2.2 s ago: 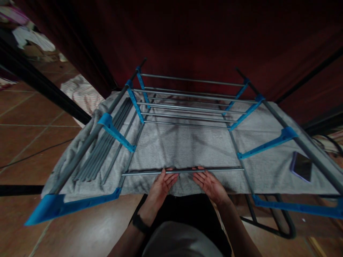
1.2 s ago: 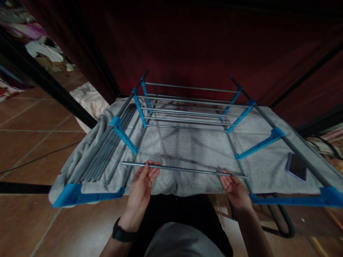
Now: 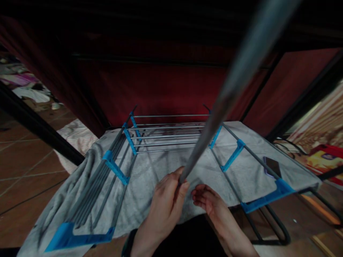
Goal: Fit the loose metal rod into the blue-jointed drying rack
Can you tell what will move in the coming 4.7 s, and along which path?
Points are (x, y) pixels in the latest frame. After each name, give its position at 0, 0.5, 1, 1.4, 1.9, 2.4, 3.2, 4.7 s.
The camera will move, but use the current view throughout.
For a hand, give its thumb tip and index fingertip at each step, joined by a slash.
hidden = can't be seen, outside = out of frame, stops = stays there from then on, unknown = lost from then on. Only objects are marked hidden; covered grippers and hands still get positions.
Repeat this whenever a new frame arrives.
loose grey metal rod: (194, 158) (201, 189) (175, 201) (172, 196) (170, 193) (174, 192) (180, 192) (172, 189)
left hand: (184, 183)/(190, 174) (202, 195)/(209, 186) (180, 203)/(188, 196) (161, 201)/(167, 197) (146, 201)/(151, 199) (138, 201)/(143, 198) (129, 204)/(131, 197) (139, 194)/(136, 196)
right hand: (201, 192)/(198, 191) (222, 196)/(220, 193) (222, 186)/(222, 186) (219, 179)/(220, 181) (219, 178)/(220, 180) unknown

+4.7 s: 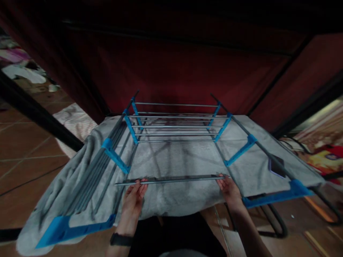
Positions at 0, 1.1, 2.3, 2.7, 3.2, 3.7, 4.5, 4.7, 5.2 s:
loose grey metal rod: (174, 180) (175, 177) (179, 178) (183, 177) (183, 177) (183, 177) stops
left hand: (140, 183)/(137, 184) (146, 184)/(144, 181) (135, 180)/(135, 179) (136, 176)/(136, 178) (138, 176)/(139, 178) (137, 178)/(134, 179) (132, 183)/(128, 178) (135, 189)/(134, 179) (137, 189)/(145, 183)
right hand: (225, 176)/(226, 177) (217, 172)/(219, 173) unknown

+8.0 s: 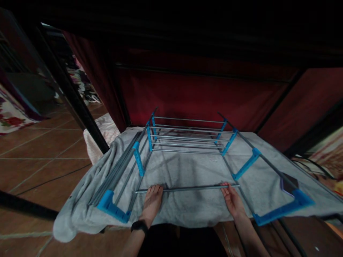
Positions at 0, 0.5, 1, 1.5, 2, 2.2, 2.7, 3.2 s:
left hand: (156, 195)/(163, 190) (158, 194)/(164, 190) (154, 191)/(156, 188) (146, 183)/(141, 181) (154, 183)/(151, 183) (160, 182)/(157, 184) (168, 184)/(165, 186) (173, 186)/(169, 187)

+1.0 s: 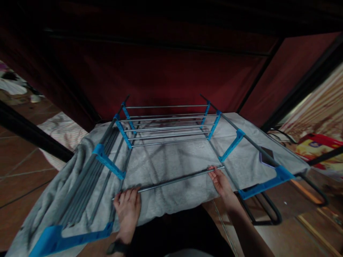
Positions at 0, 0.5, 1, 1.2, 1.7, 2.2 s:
left hand: (137, 194)/(140, 189) (126, 187)/(120, 186) (136, 185)/(133, 186) (143, 183)/(140, 185) (152, 183)/(149, 185) (158, 184)/(154, 186)

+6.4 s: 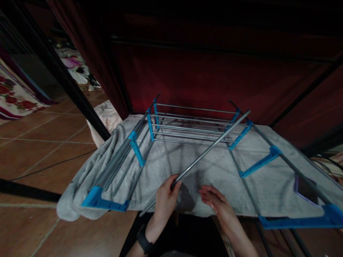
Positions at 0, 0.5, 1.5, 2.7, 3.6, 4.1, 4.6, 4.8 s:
loose grey metal rod: (190, 167) (191, 177) (184, 180) (189, 178) (191, 184) (197, 184) (198, 183) (197, 181)
left hand: (180, 181)/(180, 178) (176, 185)/(178, 182) (157, 185)/(159, 183) (144, 181)/(142, 180) (143, 186)/(140, 182) (148, 184)/(144, 183) (149, 179)/(147, 178) (149, 177)/(146, 176)
right hand: (207, 191)/(204, 190) (220, 177)/(218, 173) (230, 176)/(233, 180) (233, 175)/(233, 177) (236, 180)/(237, 180) stops

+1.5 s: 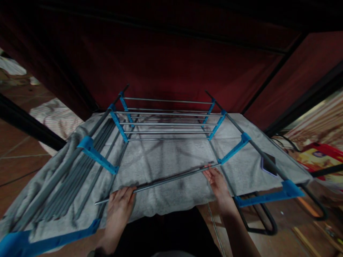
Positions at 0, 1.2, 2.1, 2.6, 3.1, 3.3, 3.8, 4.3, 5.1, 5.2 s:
loose grey metal rod: (165, 181) (170, 178) (171, 183) (178, 182) (179, 180) (178, 179) (173, 180) (171, 179) stops
left hand: (133, 193)/(136, 190) (116, 193)/(114, 191) (115, 199)/(110, 196) (120, 196)/(115, 196) (120, 191)/(118, 189) (120, 189)/(117, 188) (123, 186)/(121, 187) (127, 185)/(124, 186) (128, 187)/(125, 188) (131, 187)/(127, 188)
right hand: (209, 168)/(212, 171) (211, 165)/(212, 167) (215, 169)/(216, 169) stops

